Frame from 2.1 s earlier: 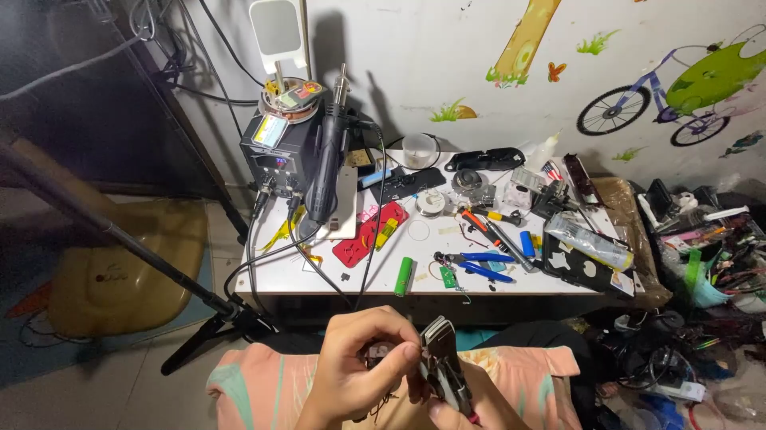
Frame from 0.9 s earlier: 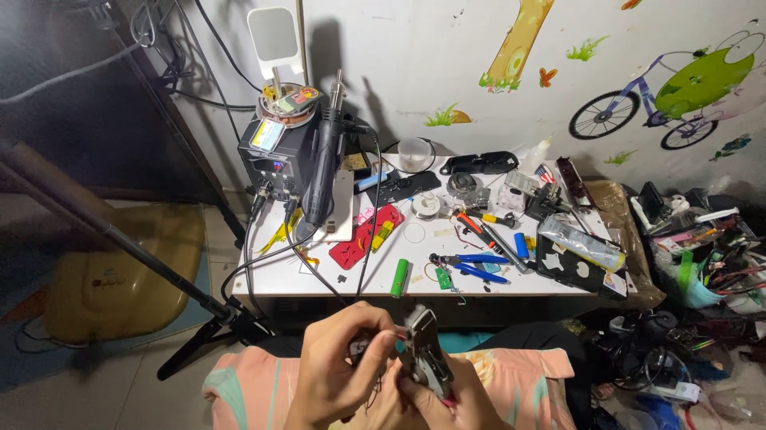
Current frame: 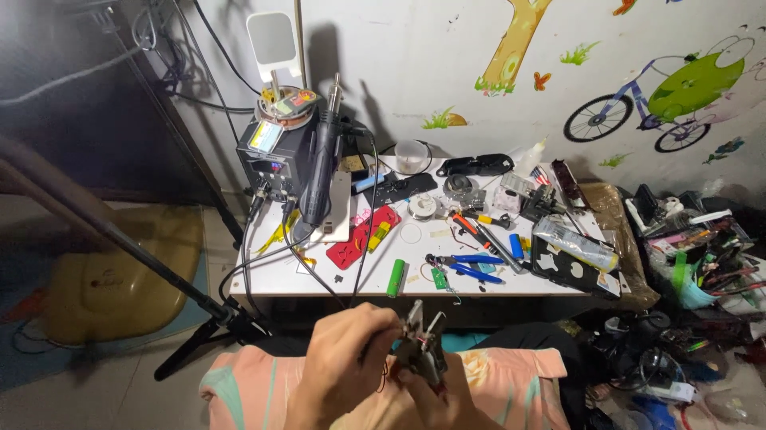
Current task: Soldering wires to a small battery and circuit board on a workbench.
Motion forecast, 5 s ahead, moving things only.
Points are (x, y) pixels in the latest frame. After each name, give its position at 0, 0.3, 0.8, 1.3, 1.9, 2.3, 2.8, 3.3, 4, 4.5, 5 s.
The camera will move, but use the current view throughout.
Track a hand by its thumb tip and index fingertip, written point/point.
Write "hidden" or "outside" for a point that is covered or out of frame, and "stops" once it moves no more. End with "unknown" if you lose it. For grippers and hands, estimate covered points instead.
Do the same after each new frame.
red-handled wire stripper: (424, 349) (423, 346) (509, 320) (452, 320) (452, 327) (459, 333) (447, 348) (454, 358) (456, 355) outside outside
small motor with wires and green circuit board: (373, 356) (381, 355) (334, 328) (344, 341) (365, 356) outside outside outside outside outside outside
left hand: (393, 321)/(394, 329) (393, 317)/(394, 323) (351, 302)/(359, 304) (364, 312)/(367, 318) (394, 332)/(396, 336) outside outside outside outside outside outside
right hand: (405, 376)/(416, 354) (409, 361)/(408, 368) (497, 336)/(484, 295) (453, 332)/(433, 300) (438, 347)/(430, 305) (442, 347)/(431, 312) (441, 368)/(424, 330) (449, 381)/(430, 342) (447, 378)/(433, 338) outside/(466, 416) outside

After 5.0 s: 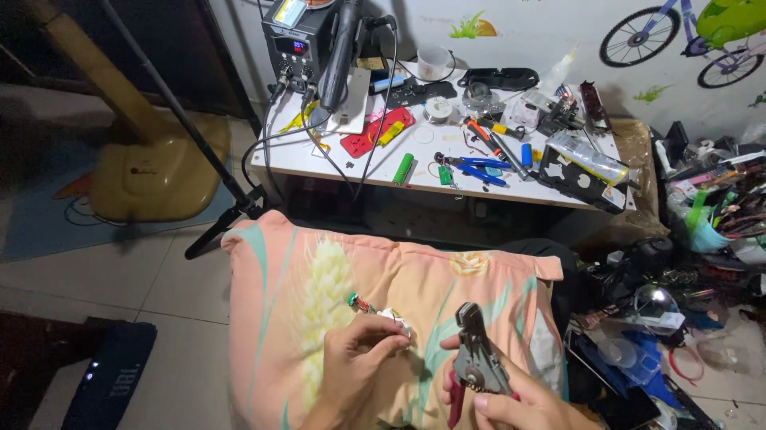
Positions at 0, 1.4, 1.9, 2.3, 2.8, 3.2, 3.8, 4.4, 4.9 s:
red-handled wire stripper: (478, 362) (431, 375) (423, 376) stops
left hand: (406, 338)/(402, 334) (393, 339)/(400, 349) (394, 339)/(399, 344) (390, 340)/(400, 343) (389, 339)/(396, 346) (390, 338)/(393, 346) (390, 339)/(393, 344) (387, 334)/(390, 341) (392, 340)/(393, 347)
right hand: (473, 394)/(447, 343) (432, 397)/(430, 350) (417, 402)/(401, 375) (416, 398)/(410, 397) (418, 396)/(412, 399) (416, 396)/(407, 393) (415, 394)/(407, 389) (412, 389)/(402, 357) (412, 385)/(407, 350)

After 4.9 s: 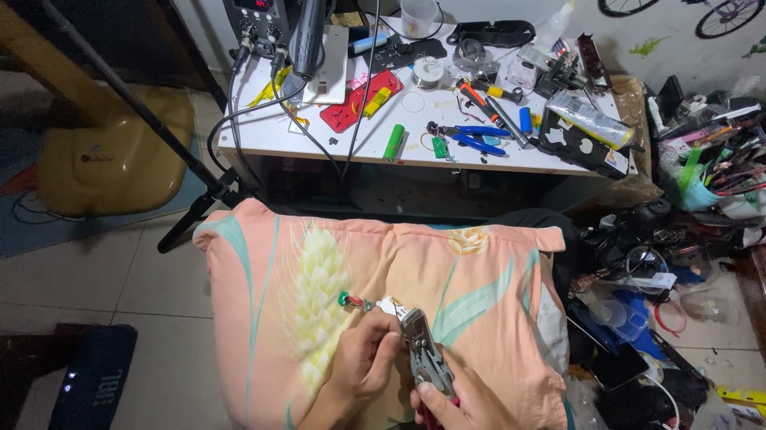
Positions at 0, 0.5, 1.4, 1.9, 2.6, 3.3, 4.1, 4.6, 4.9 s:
red-handled wire stripper: (426, 362) (480, 347) hidden hidden hidden hidden hidden hidden hidden
small motor with wires and green circuit board: (383, 307) (384, 310) (397, 320) stops
left hand: (395, 334)/(396, 341) (380, 323)/(383, 320) (389, 304)/(394, 320) (400, 308)/(405, 322) (397, 313)/(401, 326) (396, 315)/(400, 327) (393, 315)/(398, 325) (373, 320)/(386, 324) (364, 319)/(377, 323)
right hand: (419, 378)/(409, 339) (467, 361)/(457, 315) (591, 355)/(594, 343) (478, 320)/(469, 299) (432, 310)/(433, 315) (416, 322)/(420, 307) (430, 318)/(423, 312) (417, 293)/(395, 287) (404, 302)/(404, 307)

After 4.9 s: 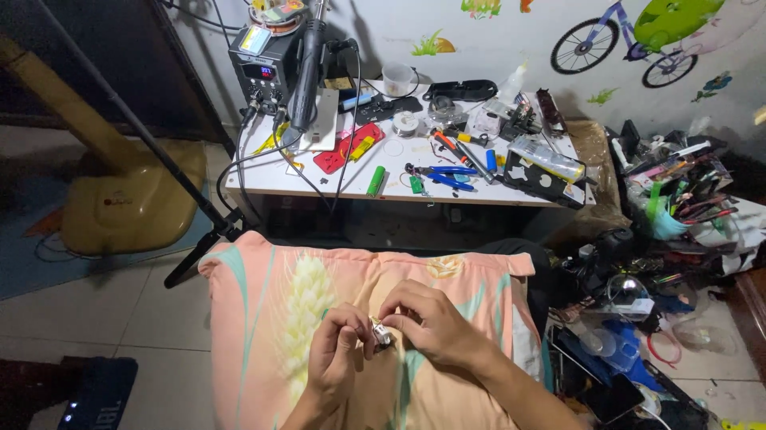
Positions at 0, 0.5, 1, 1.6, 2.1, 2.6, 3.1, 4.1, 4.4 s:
small motor with wires and green circuit board: (379, 334) (376, 337) (374, 329) (311, 211) (264, 117) (302, 94) (317, 109) (316, 110) (321, 104)
black soldering iron: (342, 45) (342, 45) (342, 45) (338, 39) (367, 13) (441, 104) (385, 142) (346, 114) (346, 113)
left hand: (346, 329)/(359, 336) (344, 312)/(358, 320) (328, 280)/(343, 304) (288, 200)/(302, 218) (216, 55)/(231, 79) (261, 21)/(270, 43) (276, 65)/(284, 82) (258, 47)/(270, 55) (264, 33)/(277, 41)
right hand: (384, 316)/(383, 320) (388, 316)/(392, 322) (421, 316)/(404, 293) (341, 68)/(339, 32) (373, 25)/(370, 27) (479, 168)/(503, 158) (365, 211)/(380, 183) (350, 164)/(338, 151) (342, 163)/(338, 151)

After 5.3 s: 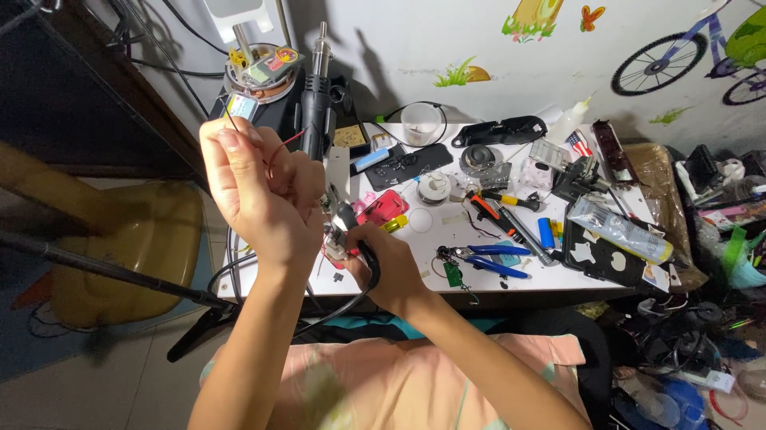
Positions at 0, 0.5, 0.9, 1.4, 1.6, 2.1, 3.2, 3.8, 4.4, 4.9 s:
small motor with wires and green circuit board: (334, 241) (301, 223) (270, 259) (253, 360) (252, 381) (337, 358) hidden (379, 255) (379, 220) (375, 220)
black soldering iron: (351, 225) (360, 227) (351, 228) (437, 253) (409, 245) (436, 220) (464, 206) (473, 215) (480, 206) (476, 225)
green cylindrical battery: (403, 279) (403, 279) (403, 279) (403, 279) (403, 279) (425, 250) (450, 231) (452, 248) (443, 247) (441, 247)
blue-handled flush cutters: (491, 257) (491, 257) (491, 257) (491, 257) (491, 257) (503, 255) (523, 248) (517, 245) stops
left hand: (222, 134)/(247, 142) (164, 118)/(190, 131) (79, 125)/(119, 143) (55, 265)/(120, 264) (41, 317)/(118, 310) (241, 269)/(274, 275) (445, 243)/(430, 243) (423, 264)/(427, 271) (425, 260)/(428, 260) (425, 259)/(424, 257)
right hand: (343, 255)/(352, 247) (360, 257)/(355, 244) (353, 271)/(353, 257) (404, 312)/(437, 297) (393, 303)/(407, 288) (414, 273)/(433, 252) (440, 256)/(451, 228) (445, 270)/(464, 247) (437, 264)/(470, 244) (466, 271)/(477, 267)

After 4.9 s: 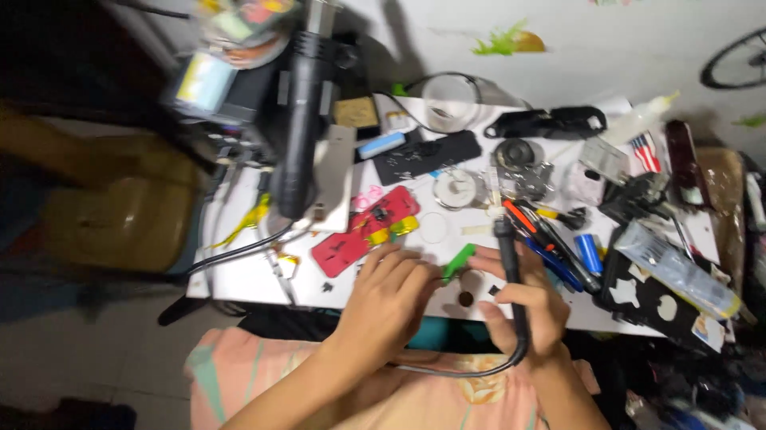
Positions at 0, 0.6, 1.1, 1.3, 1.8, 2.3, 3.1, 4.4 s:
small motor with wires and green circuit board: (381, 222) (386, 227) (398, 232) (392, 228) (390, 232) (397, 232) (396, 221) (393, 221)
black soldering iron: (506, 248) (610, 262) (460, 155) (403, 142) (462, 128) (474, 168) (499, 215) (520, 305)
left hand: (436, 279)/(435, 275) (431, 273)/(431, 270) (433, 277)/(434, 278) (420, 277)/(427, 279) (425, 276)/(424, 281) (409, 273)/(416, 276) (392, 266)/(404, 257) (381, 272)/(390, 260)
right hand: (486, 305)/(499, 299) (612, 334)/(593, 290) (443, 205)/(439, 177) (419, 201)/(405, 182) (437, 194)/(454, 167) (455, 237)/(464, 206) (472, 268)/(494, 256) (554, 311)/(554, 302)

